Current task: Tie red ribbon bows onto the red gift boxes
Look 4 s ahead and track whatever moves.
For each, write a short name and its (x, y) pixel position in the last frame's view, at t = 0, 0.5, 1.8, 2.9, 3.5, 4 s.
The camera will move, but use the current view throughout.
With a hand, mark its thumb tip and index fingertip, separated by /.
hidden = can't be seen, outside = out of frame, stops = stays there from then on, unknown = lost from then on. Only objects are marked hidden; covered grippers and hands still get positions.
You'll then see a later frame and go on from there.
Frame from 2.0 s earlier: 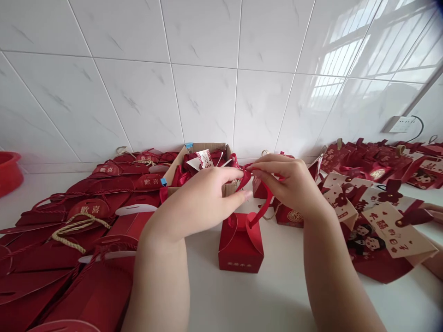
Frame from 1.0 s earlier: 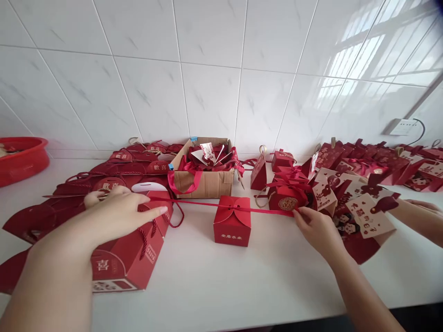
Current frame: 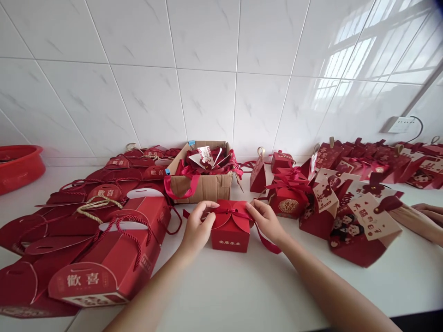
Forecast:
small square red gift box: (231, 228) (227, 232) (235, 240) (234, 244) (238, 244) (240, 250)
red satin ribbon: (232, 213) (228, 216) (238, 226) (238, 229) (247, 221) (242, 218)
left hand: (214, 213)/(218, 207) (213, 214)/(217, 207) (225, 214)/(209, 229) (230, 223)/(206, 228) (231, 221)/(215, 201) (232, 209)/(233, 204)
right hand: (246, 204)/(252, 215) (244, 219)/(249, 218) (249, 219)/(262, 233) (254, 218)/(246, 222) (255, 220)/(251, 227) (250, 216)/(238, 213)

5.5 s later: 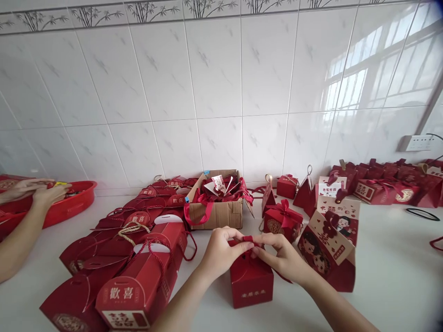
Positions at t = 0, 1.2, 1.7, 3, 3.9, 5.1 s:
left hand: (253, 242)/(251, 246) (249, 240)/(252, 241) (231, 240)/(238, 234) (239, 246)/(223, 255) (240, 243)/(233, 240) (245, 249)/(245, 250)
right hand: (253, 248)/(244, 246) (254, 245)/(247, 234) (252, 244)/(252, 249) (252, 248)/(253, 256) (252, 247)/(250, 252) (250, 248)/(251, 260)

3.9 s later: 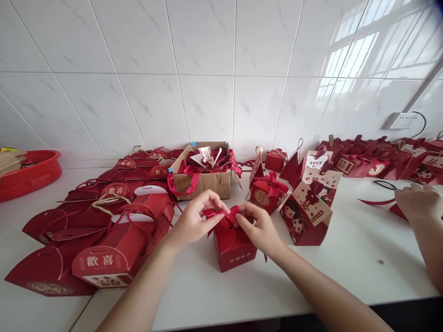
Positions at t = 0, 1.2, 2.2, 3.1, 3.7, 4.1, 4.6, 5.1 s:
small square red gift box: (235, 243) (231, 245) (228, 247) (228, 245) (222, 260) stops
red satin ribbon: (231, 217) (233, 214) (228, 221) (227, 218) (229, 232) (226, 242) (223, 241) (234, 255)
left hand: (224, 212)/(217, 210) (229, 218)/(229, 219) (226, 220)/(227, 221) (226, 225)/(226, 224) (220, 234)/(222, 233) (218, 242)/(220, 243) (217, 241)/(220, 240) (214, 240)/(217, 240)
right hand: (235, 215)/(234, 220) (234, 217)/(234, 227) (231, 226)/(230, 223) (229, 223)/(225, 226) (234, 226)/(226, 227) (235, 223)/(231, 229) (229, 236)/(221, 243) (242, 235)/(221, 255)

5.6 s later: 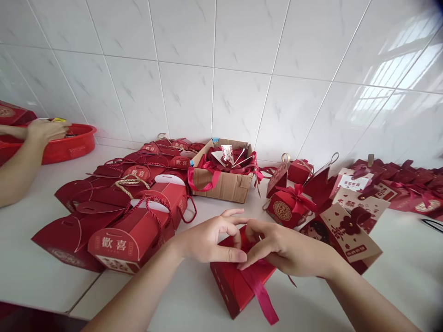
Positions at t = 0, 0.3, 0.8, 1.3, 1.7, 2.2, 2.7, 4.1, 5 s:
small square red gift box: (240, 278) (242, 280) (242, 272) (245, 268) (245, 273) (249, 270) (253, 269) (249, 270) (248, 268)
red satin ribbon: (254, 277) (253, 281) (250, 274) (248, 256) (249, 254) (252, 243) (254, 241) (251, 247) (252, 245)
left hand: (245, 264)/(235, 259) (249, 256)/(239, 252) (251, 245)/(242, 246) (253, 249)/(249, 238) (249, 245)/(236, 238) (247, 241)/(235, 234) (251, 241)/(235, 237) (251, 239)/(229, 236) (254, 236)/(232, 236)
right hand: (258, 255)/(237, 275) (258, 256)/(235, 276) (257, 258)/(234, 274) (260, 256)/(257, 245) (256, 246)/(264, 234) (257, 237)/(265, 227) (259, 231)/(264, 222) (261, 238)/(265, 232) (259, 233)/(266, 229)

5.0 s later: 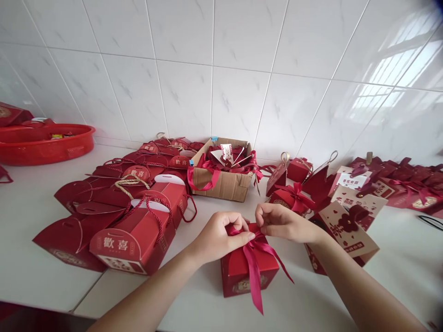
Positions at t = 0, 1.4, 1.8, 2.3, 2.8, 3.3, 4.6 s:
small square red gift box: (248, 266) (248, 267) (250, 273) (251, 272) (253, 274) (254, 267) (251, 268)
red satin ribbon: (251, 243) (250, 246) (250, 255) (250, 255) (249, 257) (254, 247) (256, 248)
left hand: (253, 234)/(232, 234) (250, 232)/(231, 243) (250, 242)/(232, 244) (249, 245)/(236, 245) (245, 229)/(232, 247) (247, 223)/(238, 240) (264, 247)/(246, 246)
right hand: (259, 231)/(265, 227) (257, 240)/(261, 239) (259, 252)/(251, 252) (247, 255)/(248, 257) (250, 256)/(253, 260) (253, 239)/(256, 242) (269, 232)/(281, 245)

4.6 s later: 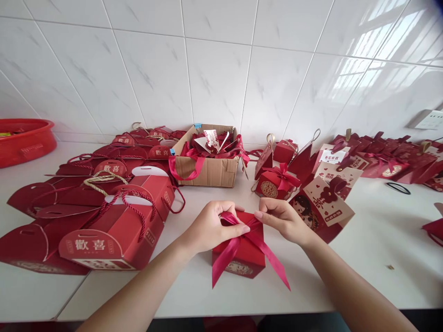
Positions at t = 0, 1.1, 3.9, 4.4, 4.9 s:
small square red gift box: (239, 249) (286, 182) stops
red satin ribbon: (244, 230) (283, 175) stops
red gift box with cord handles: (109, 238) (109, 238) (198, 251) (188, 249) (221, 224)
left hand: (251, 228)/(233, 229) (194, 279)/(193, 239) (170, 269)/(154, 228) (162, 260)/(151, 228) unknown
right hand: (255, 213)/(268, 223) (273, 270)/(253, 196) (261, 199)/(242, 186) (216, 204)/(225, 213) (241, 173)/(235, 174)

